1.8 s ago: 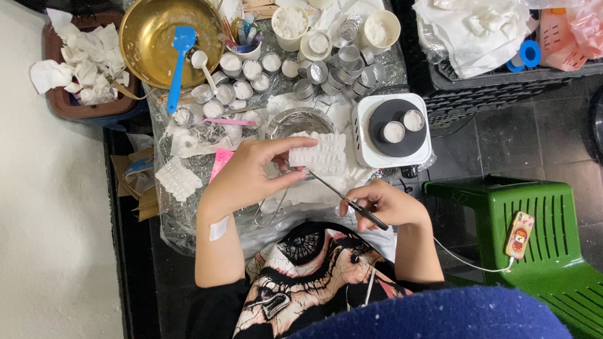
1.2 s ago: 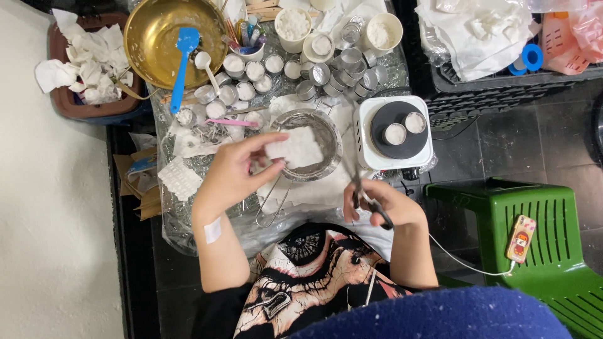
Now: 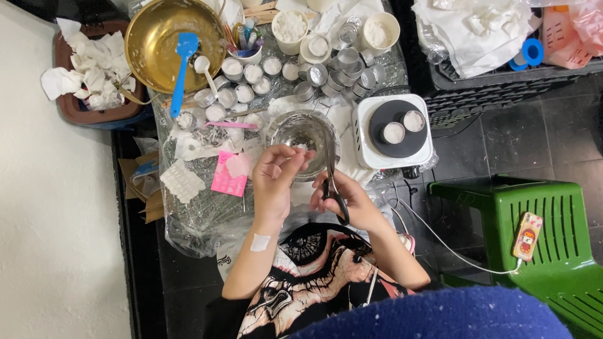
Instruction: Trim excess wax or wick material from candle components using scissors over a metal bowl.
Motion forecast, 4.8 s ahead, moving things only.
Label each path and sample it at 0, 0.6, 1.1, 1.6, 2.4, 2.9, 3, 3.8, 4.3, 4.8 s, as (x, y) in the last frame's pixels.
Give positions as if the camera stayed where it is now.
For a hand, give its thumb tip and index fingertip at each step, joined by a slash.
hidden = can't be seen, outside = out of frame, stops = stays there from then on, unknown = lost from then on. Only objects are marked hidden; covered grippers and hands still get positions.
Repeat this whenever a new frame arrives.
black-handled scissors: (332, 181) (320, 197) (321, 202) (324, 202) (323, 199) (323, 198) (323, 196) (327, 196) stops
small white wax piece: (301, 149) (298, 157) (303, 166) (305, 166) (304, 163) (303, 160) (306, 157) stops
left hand: (298, 159)/(293, 153) (302, 164)/(289, 156) (303, 170)/(290, 163) (301, 169)/(295, 162) (297, 166)/(294, 161) (299, 162)/(296, 159) (302, 161)/(300, 156) (304, 164)/(302, 155) (302, 163)/(299, 155) (299, 161)/(298, 154)
right hand: (326, 204)/(315, 185) (316, 226)/(314, 213) (317, 231)/(315, 216) (320, 231)/(319, 213) (316, 226)/(317, 204) (315, 227)/(317, 206) (316, 226)/(317, 206) (319, 222)/(319, 203) (321, 218)/(326, 202) (326, 223)/(325, 206)

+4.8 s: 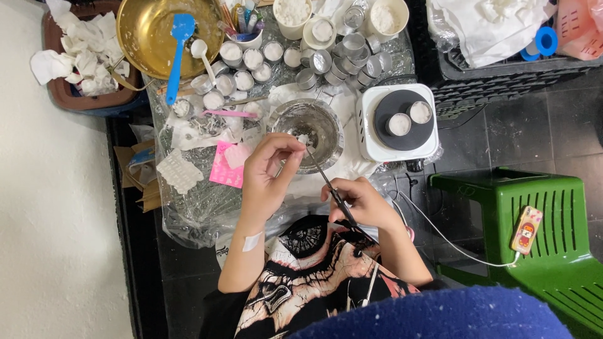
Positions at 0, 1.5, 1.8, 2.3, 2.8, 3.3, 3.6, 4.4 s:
black-handled scissors: (333, 190) (341, 184) (337, 183) (338, 183) (330, 180) (327, 180) (325, 181) (327, 195)
white molded wax sheet: (237, 154) (237, 154) (237, 154) (237, 154) (236, 161) (244, 158) (244, 152) (286, 155)
left hand: (300, 155)/(300, 148) (285, 154)/(278, 145) (188, 130)/(180, 124) (174, 115)/(171, 110) (247, 167)/(232, 140) (251, 165)/(241, 158) (255, 162)/(239, 146) (296, 164)/(281, 151)
right hand: (327, 218)/(327, 200) (331, 208)/(334, 192) (328, 206)/(330, 189) (328, 205)/(330, 188) (335, 200)/(323, 198) (332, 198)/(319, 196) (332, 205)/(314, 197) (321, 228)/(320, 209)

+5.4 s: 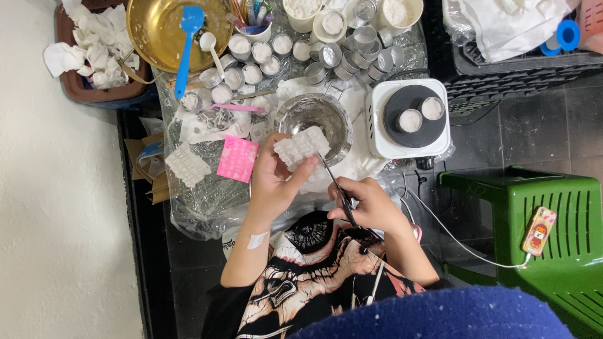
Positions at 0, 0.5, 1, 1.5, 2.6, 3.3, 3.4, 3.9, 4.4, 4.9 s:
black-handled scissors: (337, 186) (338, 186) (339, 184) (338, 183) (357, 186) (358, 188) (358, 188) (357, 174) (336, 191) (337, 191)
white molded wax sheet: (302, 149) (305, 149) (308, 150) (302, 145) (296, 159) (298, 160) (297, 160) (291, 141) (306, 164) (308, 167)
left hand: (313, 161)/(298, 148) (315, 163)/(303, 148) (319, 164)/(311, 143) (304, 146)/(304, 135) (304, 160)/(294, 162) (307, 163)/(296, 164) (307, 164)/(301, 162) (300, 142)/(301, 132) (309, 153)/(304, 137) (312, 157)/(306, 143)
right hand: (327, 217)/(336, 200) (328, 213)/(341, 200) (326, 211)/(340, 197) (327, 214)/(339, 195) (354, 216)/(363, 192) (355, 213)/(362, 189) (356, 211)/(363, 189) (347, 203)/(362, 181) (330, 222)/(334, 206) (328, 219)/(334, 201)

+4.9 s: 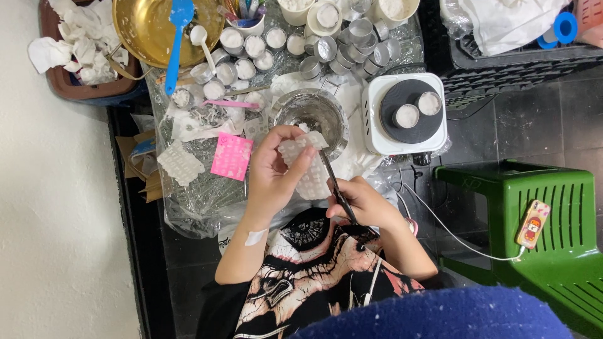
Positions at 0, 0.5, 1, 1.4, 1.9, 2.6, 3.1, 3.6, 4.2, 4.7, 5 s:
black-handled scissors: (335, 186) (338, 188) (337, 187) (340, 188) (343, 189) (357, 197) (353, 196) (349, 196) (350, 198) (354, 190) (353, 192)
white molded wax sheet: (306, 164) (299, 166) (313, 173) (331, 178) (319, 177) (298, 164) (296, 148) (296, 148) (295, 148) (311, 125) (313, 122)
left hand: (310, 152)/(304, 138) (309, 153)/(303, 139) (317, 157)/(315, 139) (330, 166)/(330, 151) (325, 163)/(324, 154) (310, 168)/(315, 153) (311, 159)/(304, 143) (310, 160)/(309, 148) (314, 158)/(315, 134) (333, 142)/(311, 78) (337, 144)/(327, 103)
right hand: (327, 215)/(332, 197) (325, 213)/(337, 198) (324, 214)/(335, 195) (333, 205)/(323, 192) (328, 211)/(328, 196) (355, 229)/(365, 211) (349, 226)/(359, 206) (344, 226)/(353, 209) (347, 227)/(357, 210) (349, 219)/(359, 204) (348, 219)/(357, 204)

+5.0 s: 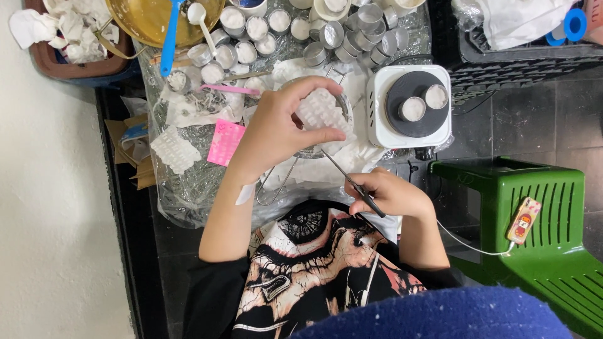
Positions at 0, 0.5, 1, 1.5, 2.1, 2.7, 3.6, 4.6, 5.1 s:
black-handled scissors: (356, 186) (358, 181) (357, 183) (364, 186) (393, 114) (388, 113) (383, 115) (325, 164) (332, 165)
white molded wax sheet: (320, 113) (326, 110) (333, 117) (307, 104) (337, 110) (333, 117) (326, 112) (300, 120) (316, 130)
small white wax piece: hidden hidden (320, 146) (301, 135) hidden hidden hidden hidden hidden
left hand: (345, 137)/(336, 93) (328, 141)/(279, 60) (324, 153)/(330, 123) (307, 142)/(303, 113) (258, 130)/(250, 111) (193, 92)/(176, 82) (319, 148)/(315, 133) (306, 127)/(299, 107) (322, 136)/(313, 113)
right hand: (350, 213)/(359, 198) (351, 206)/(361, 194) (350, 209)/(360, 196) (362, 221)/(362, 199) (345, 125)/(367, 122) (342, 130)/(362, 126) (333, 128)/(358, 123) (310, 196)/(313, 176) (324, 198)/(320, 181)

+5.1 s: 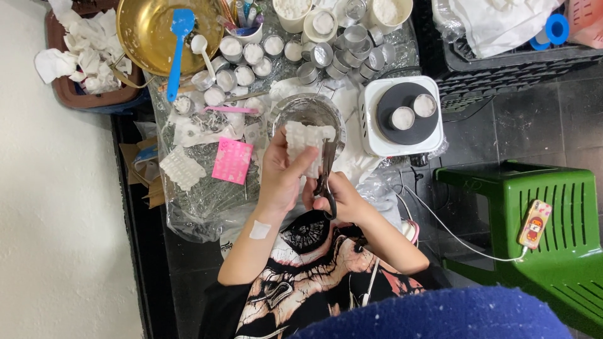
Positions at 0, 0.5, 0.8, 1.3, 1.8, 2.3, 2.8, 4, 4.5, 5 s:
black-handled scissors: (326, 176) (327, 175) (327, 175) (329, 176) (329, 181) (331, 183) (333, 186) (329, 193) (331, 192) (326, 190)
white molded wax sheet: (307, 144) (309, 147) (309, 148) (310, 150) (289, 141) (282, 138) (275, 131) (297, 120) (302, 120) (294, 115)
left hand: (312, 150)/(303, 128) (317, 152)/(309, 132) (317, 152)/(308, 137) (317, 155)/(309, 139) (295, 150)/(294, 136) (293, 150)/(294, 132) (287, 141)/(265, 102) (297, 141)/(277, 93) (300, 141)/(280, 93) (300, 137)/(273, 98)
right hand: (319, 208)/(316, 192) (322, 204)/(318, 191) (326, 206)/(317, 192) (326, 206)/(321, 193) (326, 209)/(330, 196) (334, 212)/(335, 201) (330, 216)/(335, 202) (327, 222)/(332, 207) (327, 220)/(335, 206) (325, 218)/(328, 204)

